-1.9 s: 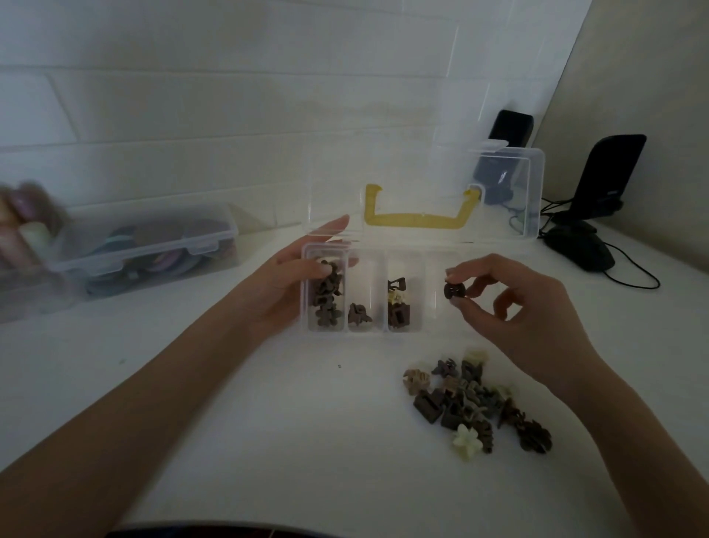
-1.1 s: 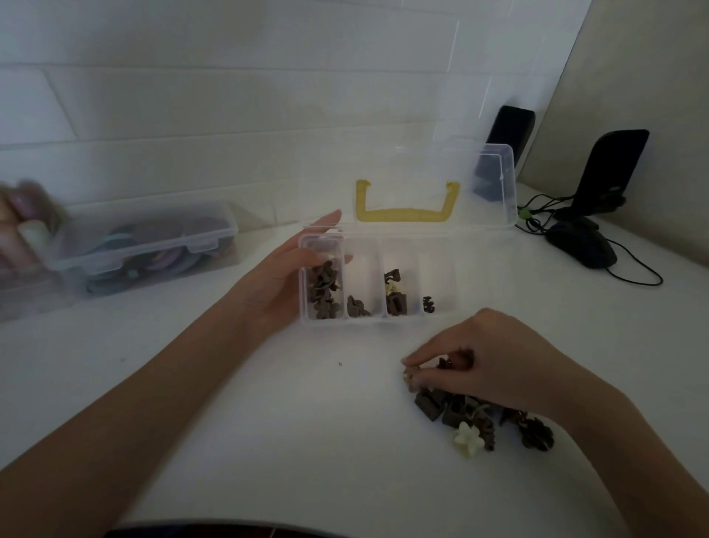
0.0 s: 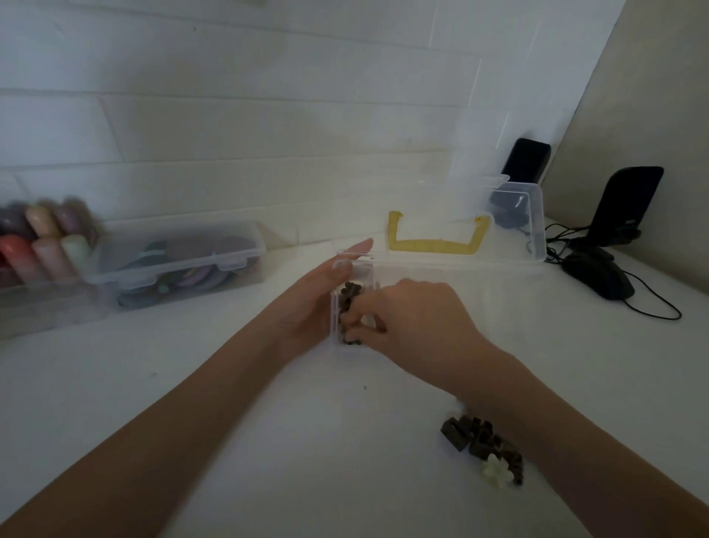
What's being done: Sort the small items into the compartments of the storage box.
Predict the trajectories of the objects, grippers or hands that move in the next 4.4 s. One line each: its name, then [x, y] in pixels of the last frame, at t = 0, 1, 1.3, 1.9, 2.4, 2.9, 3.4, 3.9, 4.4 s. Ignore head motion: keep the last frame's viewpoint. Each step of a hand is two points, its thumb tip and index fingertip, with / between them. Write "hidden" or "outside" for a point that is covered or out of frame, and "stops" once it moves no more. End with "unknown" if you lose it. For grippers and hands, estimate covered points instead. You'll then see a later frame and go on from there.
clear storage box with yellow handle: [438, 270] [436, 277] [436, 276] [434, 278] [432, 279] [416, 268] [417, 268] [421, 270] [429, 275]
small black hair clip: hidden [458, 335] [458, 335] [450, 340] [447, 340] [436, 325] [436, 325] [436, 328] [441, 338]
tan flower hair clip: hidden [353, 320] [352, 321] [344, 322] [343, 322] [333, 313] [333, 313] [334, 316] [337, 322]
small gray star hair clip: hidden [469, 399] [459, 386] [490, 309] [486, 343] [472, 326] [472, 326] [472, 329] [480, 340]
small cream hair clip: [503, 385] [503, 385] [503, 385] [503, 385] [503, 385] [503, 385] [510, 373] [494, 329] [513, 316]
left hand: [357, 259]/[377, 245] [359, 265]/[376, 247] [361, 264]/[377, 246] [352, 283]/[373, 246] [352, 283]/[371, 245] [340, 276]/[357, 238] [343, 282]/[358, 238] [342, 286]/[360, 237] [340, 291]/[366, 242]
right hand: [336, 314]/[339, 310] [472, 395]/[456, 381] [463, 387]/[464, 388] [499, 318]/[501, 312] [516, 321]/[491, 317] [498, 389]/[467, 370] [491, 380]/[482, 360] [486, 341]/[474, 321] [500, 326]/[505, 310]

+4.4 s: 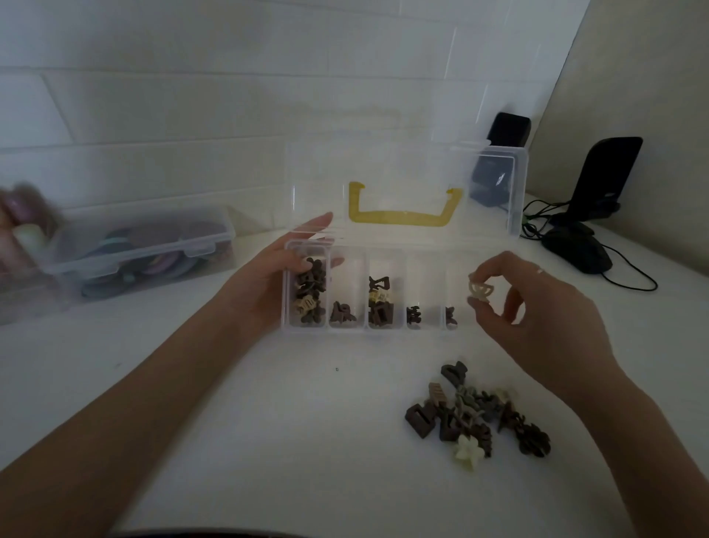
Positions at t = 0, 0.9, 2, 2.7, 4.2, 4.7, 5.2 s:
clear storage box with yellow handle: [400, 253] [387, 248] [368, 247] [377, 248] [402, 269] stops
small black hair clip: [413, 316] [402, 309] [384, 311] [391, 311] [414, 331] stops
tan flower hair clip: [307, 304] [298, 297] [277, 293] [285, 295] [305, 314] stops
small gray star hair clip: [451, 316] [438, 310] [420, 312] [428, 314] [449, 336] stops
gray claw hair clip: [454, 373] [454, 373] [454, 302] [461, 304] hidden hidden hidden
tan claw hair clip: [436, 393] [436, 393] [436, 393] [425, 374] [455, 290] [448, 296] [455, 292]
left hand: [309, 272]/[335, 221] [301, 262]/[324, 219] [292, 254]/[316, 220] [301, 252]/[323, 217] [313, 281]/[344, 227] [310, 284]/[343, 227] [307, 287]/[343, 228]
right hand: [472, 302]/[476, 285] [440, 370]/[424, 355] [457, 308]/[452, 304] [421, 372]/[413, 370] [471, 274]/[470, 273] [464, 275]/[455, 278] [470, 279]/[472, 281]

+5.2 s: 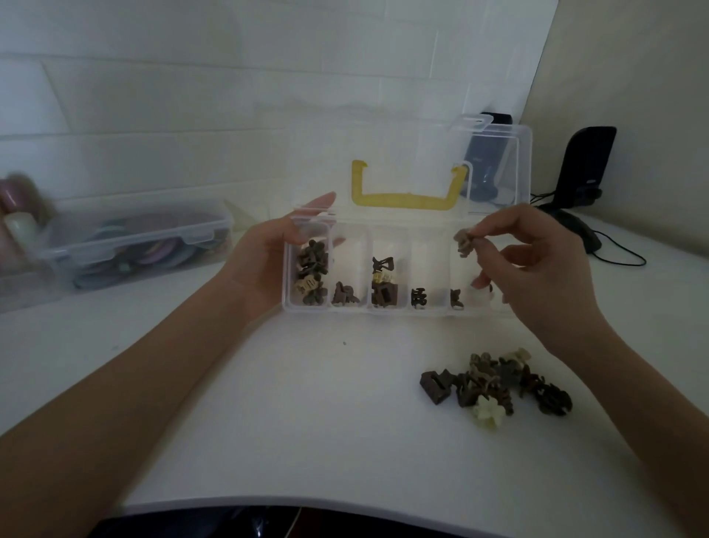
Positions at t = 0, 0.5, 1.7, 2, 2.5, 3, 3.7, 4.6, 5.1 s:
clear storage box with yellow handle: [404, 233] [407, 234] [412, 232] [413, 231] [418, 229] [407, 229] [420, 233] [409, 227] [411, 230]
tan claw hair clip: [463, 242] [438, 253] [353, 291] [354, 291] [361, 294] stops
dark brown square hair clip: [435, 386] [435, 386] [434, 383] [413, 328] [393, 266] [388, 269] [395, 276] [392, 267] [393, 270]
gray-brown square hair clip: [466, 394] [466, 394] [466, 394] [466, 394] [466, 394] [466, 394] [423, 250] [386, 247] [387, 249]
beige claw hair clip: [480, 363] [480, 363] [480, 363] [480, 363] [480, 363] [480, 363] [480, 363] [480, 363] [433, 277]
left hand: [315, 247]/[345, 200] [306, 246]/[342, 203] [326, 238]/[348, 199] [326, 239]/[349, 199] [331, 239]/[355, 202] [326, 233]/[344, 201] [333, 246]/[353, 201] [327, 235]/[345, 199] [334, 243]/[347, 201]
right hand: [474, 239]/[477, 236] [444, 255]/[451, 253] [422, 408]/[394, 367] [404, 346]/[386, 322] [392, 278]/[385, 276] [454, 387]/[445, 359] [429, 263]/[432, 240] [472, 343]/[464, 338] [440, 281]/[434, 272]

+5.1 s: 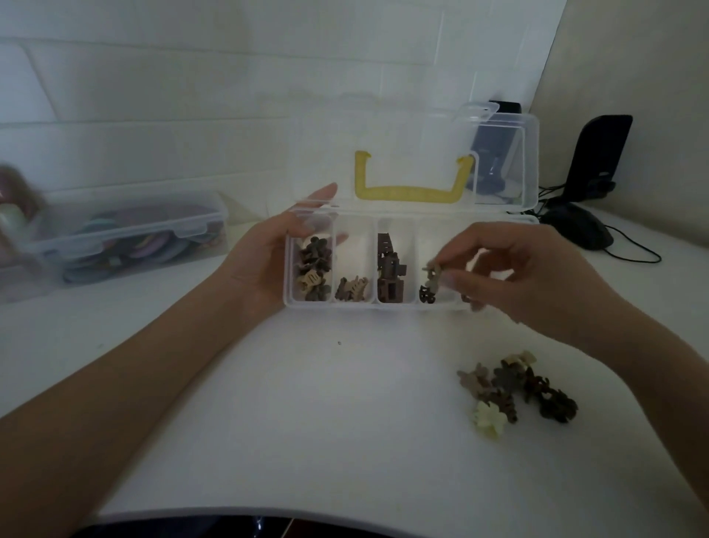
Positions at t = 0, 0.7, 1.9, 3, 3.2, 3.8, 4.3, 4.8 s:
beige claw hair clip: [432, 275] [350, 227] hidden hidden hidden hidden hidden hidden
taupe flower hair clip: [481, 374] [481, 374] [306, 243] hidden hidden hidden hidden hidden
light brown flower hair clip: [471, 383] [471, 383] [471, 383] [418, 316] [324, 238] [318, 262] hidden hidden
gray-brown flower hair clip: [507, 377] [507, 377] [507, 377] [507, 377] [507, 377] [507, 377] [507, 377] [372, 352]
cream flower hair clip: [490, 418] [490, 418] [490, 418] [490, 418] [490, 418] [490, 418] [490, 418] [400, 357]
left hand: [327, 238]/[344, 193] [333, 230]/[352, 196] [316, 206]/[346, 197] [321, 216]/[344, 194] [321, 209]/[352, 208] [319, 208]/[345, 199] stops
right hand: [439, 279]/[433, 270] [353, 239]/[365, 235] [316, 224]/[310, 201] [414, 331]/[396, 310] [324, 232]/[316, 211] [378, 227]/[357, 217] [489, 327]/[470, 307] [358, 357]/[343, 332]

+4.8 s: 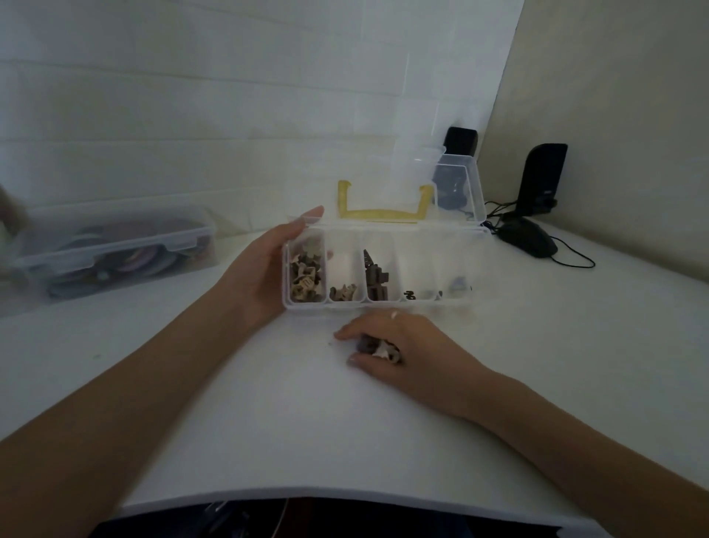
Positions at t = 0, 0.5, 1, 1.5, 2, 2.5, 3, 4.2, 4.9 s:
gray-brown flower hair clip: [367, 345] [357, 325] [346, 304] [334, 280] [292, 242] [296, 250] stops
cream flower hair clip: [385, 353] [361, 348] [360, 344] [360, 339] [360, 339] [360, 339] [343, 322] [310, 287] [310, 287]
brown claw hair clip: [471, 380] [471, 380] [471, 380] [471, 380] [471, 380] [471, 380] [471, 380] [471, 380] [353, 284]
right hand: [348, 355]/[334, 334] [326, 347]/[321, 343] [353, 334]/[309, 326] [334, 280]/[329, 270] [301, 248]/[305, 247] [363, 327]/[348, 318] [337, 330]/[336, 317] [366, 317]/[354, 323] [359, 289]/[361, 284]

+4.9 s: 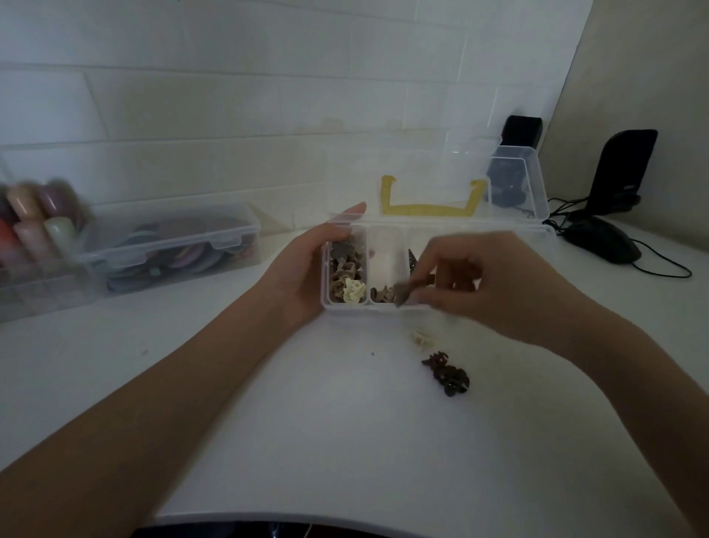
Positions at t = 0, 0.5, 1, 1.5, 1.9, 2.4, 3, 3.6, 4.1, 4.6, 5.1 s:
cream flower hair clip: [353, 291] [355, 295] [355, 295] [349, 289] [348, 290] [351, 294] [358, 299] [343, 292] [342, 291] [342, 292] [341, 298]
brown claw hair clip: [403, 293] [381, 292] [381, 294] [372, 288] [373, 290] [374, 291] [380, 296] [367, 288] stops
cream claw hair clip: [421, 339] [421, 339] [421, 339] [420, 338] [384, 304] [399, 270] [393, 302] [379, 296] [379, 296] [378, 297] [381, 302]
dark brown star hair clip: [436, 364] [436, 364] [436, 364] [436, 364] [436, 364] [436, 364] [436, 364] [425, 372] [391, 325] [390, 283] [431, 248]
left hand: [355, 236]/[372, 210] [355, 238]/[374, 213] [358, 239]/[377, 211] [347, 236]/[366, 206] [346, 236]/[364, 205] [354, 243]/[371, 210] [357, 241]/[378, 211] [343, 239]/[363, 209] [342, 238]/[364, 208] [342, 241]/[362, 209] [339, 250]/[368, 208]
right hand: [408, 297]/[411, 291] [424, 271]/[402, 275] [428, 292]/[413, 312] [409, 327]/[376, 306] [388, 319]/[372, 292] [405, 276]/[381, 248] [418, 280]/[393, 277] [403, 348]/[398, 343] [391, 331]/[373, 314] [398, 280]/[384, 265] [435, 239]/[412, 231]

